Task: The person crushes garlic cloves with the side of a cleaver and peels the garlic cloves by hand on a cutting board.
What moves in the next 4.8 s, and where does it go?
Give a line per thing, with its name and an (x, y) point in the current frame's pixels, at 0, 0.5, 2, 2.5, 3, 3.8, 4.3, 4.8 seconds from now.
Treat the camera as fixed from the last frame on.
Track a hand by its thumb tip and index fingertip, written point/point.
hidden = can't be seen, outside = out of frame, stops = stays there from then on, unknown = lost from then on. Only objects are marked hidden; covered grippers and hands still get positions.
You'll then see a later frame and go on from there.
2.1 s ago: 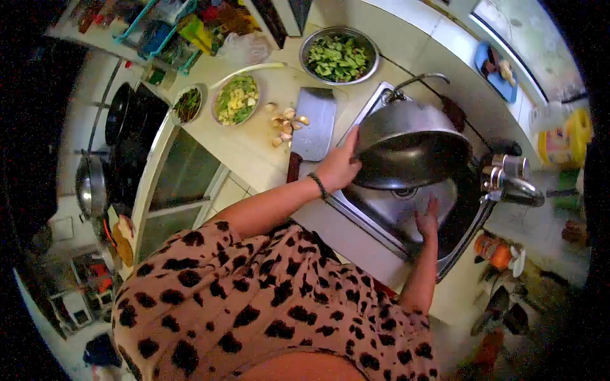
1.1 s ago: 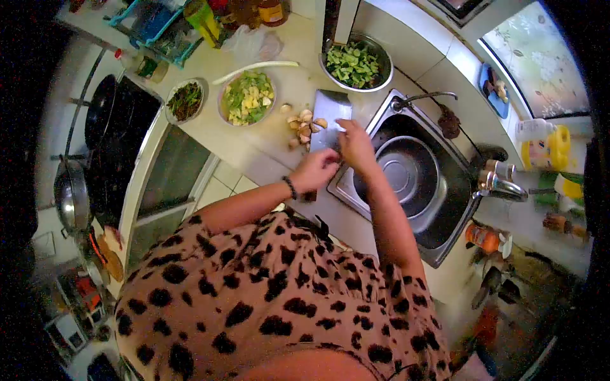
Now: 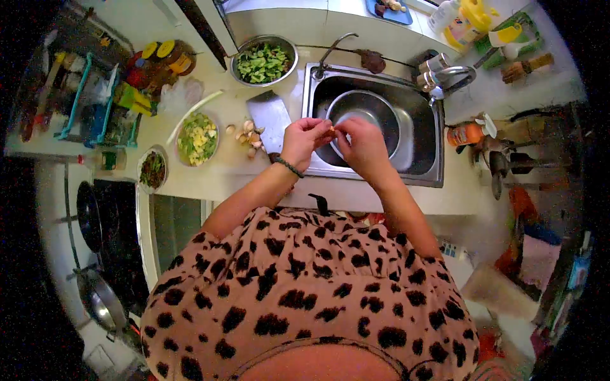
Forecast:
cleaver with brown handle: (272, 124) (272, 124) (268, 130) (267, 138) (259, 157) (273, 134) (253, 135) (246, 135)
pink bowl of chopped green and yellow vegetables: (197, 138) (197, 138) (197, 138) (197, 138) (197, 138) (197, 138) (196, 141) (186, 172)
garlic clove: (333, 128) (329, 134) hidden (270, 151) stops
left hand: (326, 121)/(326, 123) (325, 131)/(323, 133) (254, 137)/(253, 133) (249, 160)/(246, 154) (250, 163)/(254, 155) (202, 180)/(202, 178) (194, 162)/(196, 157) (186, 196)/(181, 187)
right hand: (337, 134)/(341, 132) (336, 147)/(341, 144) (304, 169)/(295, 154) (299, 169)/(299, 162) (300, 181)/(297, 170) (298, 170)/(298, 155) (266, 166)/(268, 148) (198, 136)/(197, 132)

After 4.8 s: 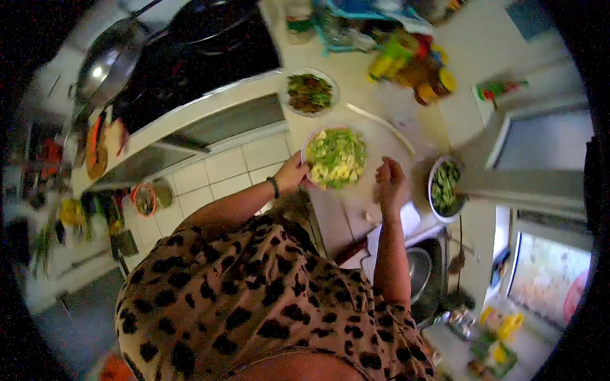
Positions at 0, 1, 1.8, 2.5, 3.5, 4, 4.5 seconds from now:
pink bowl of chopped green and yellow vegetables: (335, 157) (271, 173) (245, 168) stops
small white dish of chopped chilies: (310, 92) (447, 125) (388, 135) (338, 50) (350, 62) stops
wooden cutting board: (96, 152) (96, 152) (96, 152) (96, 152) (343, 124) (258, 113) (383, 133)
left hand: (308, 166)/(313, 152) (271, 202)/(259, 194) (262, 189)/(254, 184) (272, 195)/(276, 188) (314, 172)/(314, 168) (240, 171)/(254, 165) (411, 181)/(405, 186)
right hand: (383, 168)/(383, 162) (460, 132)/(455, 126) (424, 151)/(418, 142) (355, 59)/(353, 58) (392, 80)/(385, 79) (441, 186)/(436, 180) (496, 209)/(496, 210)

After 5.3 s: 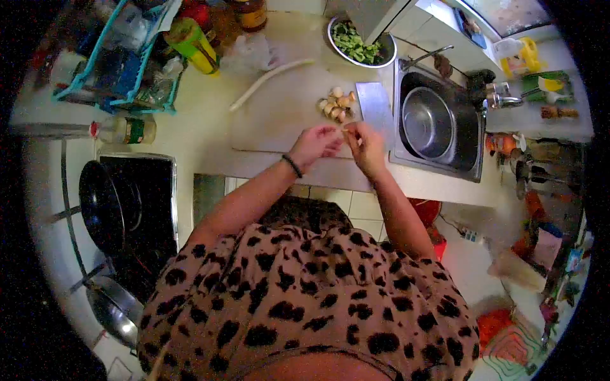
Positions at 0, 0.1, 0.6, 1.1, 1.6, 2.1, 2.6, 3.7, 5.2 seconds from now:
garlic clove: (343, 130) (343, 130) (350, 127) (352, 140) (355, 143) (346, 142) (349, 149) (349, 142) (344, 136)
left hand: (334, 135)/(336, 135) (337, 129)/(339, 129) (343, 126)/(343, 127) (346, 138)/(345, 139) (350, 143)/(351, 139) (337, 139)/(337, 140) (343, 145)/(341, 146) (344, 143)/(344, 142) (337, 141)/(338, 132)
right hand: (353, 131)/(354, 128) (347, 134)/(350, 130) (351, 131)/(351, 124) (353, 141)/(353, 143) (355, 140)/(354, 143) (351, 142)/(350, 142) (349, 148)/(350, 148) (354, 138)/(354, 137) (347, 136)/(347, 135)

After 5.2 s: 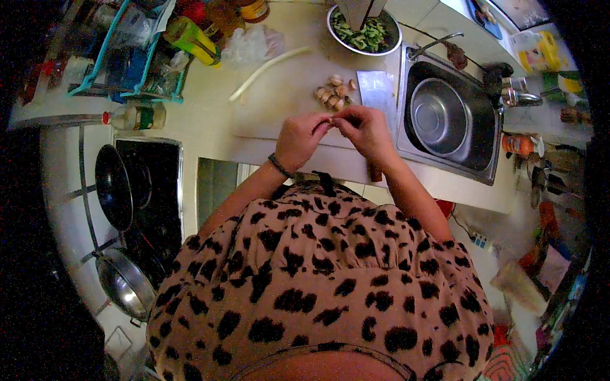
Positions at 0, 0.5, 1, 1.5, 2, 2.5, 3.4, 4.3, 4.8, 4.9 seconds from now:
garlic clove: (333, 120) (335, 126) (333, 121) (339, 124) (339, 122) (339, 124) (345, 128) (346, 120) (342, 125) (341, 127)
left hand: (327, 125)/(329, 117) (325, 134)/(324, 133) (331, 125)/(332, 122) (336, 128)/(335, 124) (337, 125)/(339, 122) (338, 127)/(342, 125) (341, 129)/(338, 129) (347, 127)/(351, 119) (341, 129)/(343, 120) (341, 130)/(345, 120)
right hand: (338, 120)/(338, 120) (339, 135)/(340, 130) (345, 130)/(347, 131) (345, 128)/(344, 124) (351, 122)/(350, 122) (350, 127)/(352, 123) (349, 135)/(351, 129) (354, 121)/(350, 124) (345, 125)/(343, 126) (345, 127)/(342, 127)

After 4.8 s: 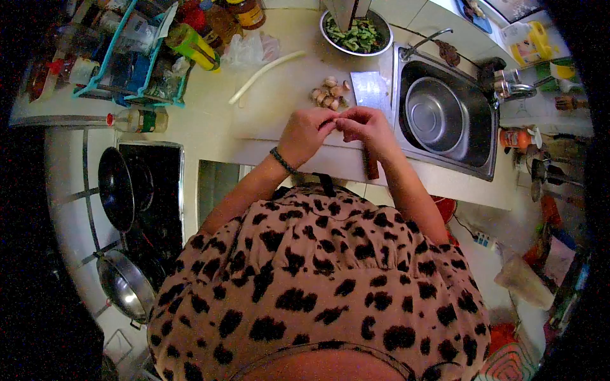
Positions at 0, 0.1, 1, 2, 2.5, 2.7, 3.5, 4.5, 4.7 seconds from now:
garlic clove: (336, 120) (336, 122) (333, 124) (331, 122) (336, 125) (340, 127) (321, 121) (297, 116) (297, 116)
left hand: (336, 123)/(338, 115) (336, 125)/(340, 115) (333, 126)/(333, 118) (330, 125)/(331, 119) (333, 129)/(333, 120) (337, 130)/(338, 123) (321, 122)/(329, 122) (286, 118)/(289, 121) (292, 119)/(296, 121)
right hand: (340, 120)/(338, 121) (340, 122)/(338, 123) (337, 122)/(336, 126) (343, 124)/(344, 122) (339, 127)/(340, 129) (341, 127)/(343, 130) (329, 127)/(331, 121) (309, 119)/(313, 120) (343, 121)/(346, 119)

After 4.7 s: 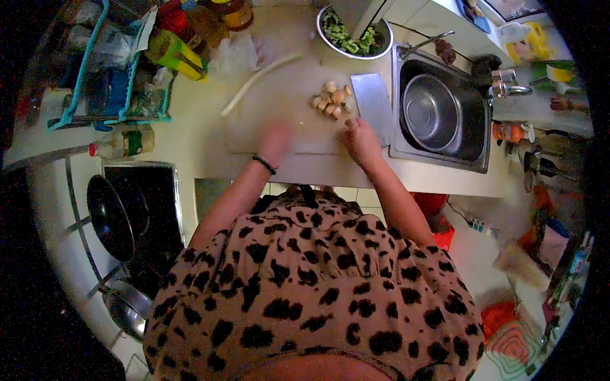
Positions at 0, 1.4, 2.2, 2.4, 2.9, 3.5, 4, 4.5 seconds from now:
garlic clove: (347, 128) (336, 148) (316, 128) (318, 126) (310, 131) (316, 133) (318, 137) (314, 139)
left hand: (290, 127)/(295, 128) (335, 138)/(337, 150) (309, 122)/(327, 123) (309, 122)/(328, 121) (308, 122)/(316, 126) (323, 134)/(314, 134) (321, 139)/(312, 140) (310, 139)/(309, 139)
right hand: (344, 128)/(347, 125) (357, 129)/(357, 128) (324, 142)/(326, 135) (326, 137)/(326, 130) (328, 140)/(328, 134) (328, 128)/(327, 129) (328, 132)/(328, 136) (323, 137)/(322, 138)

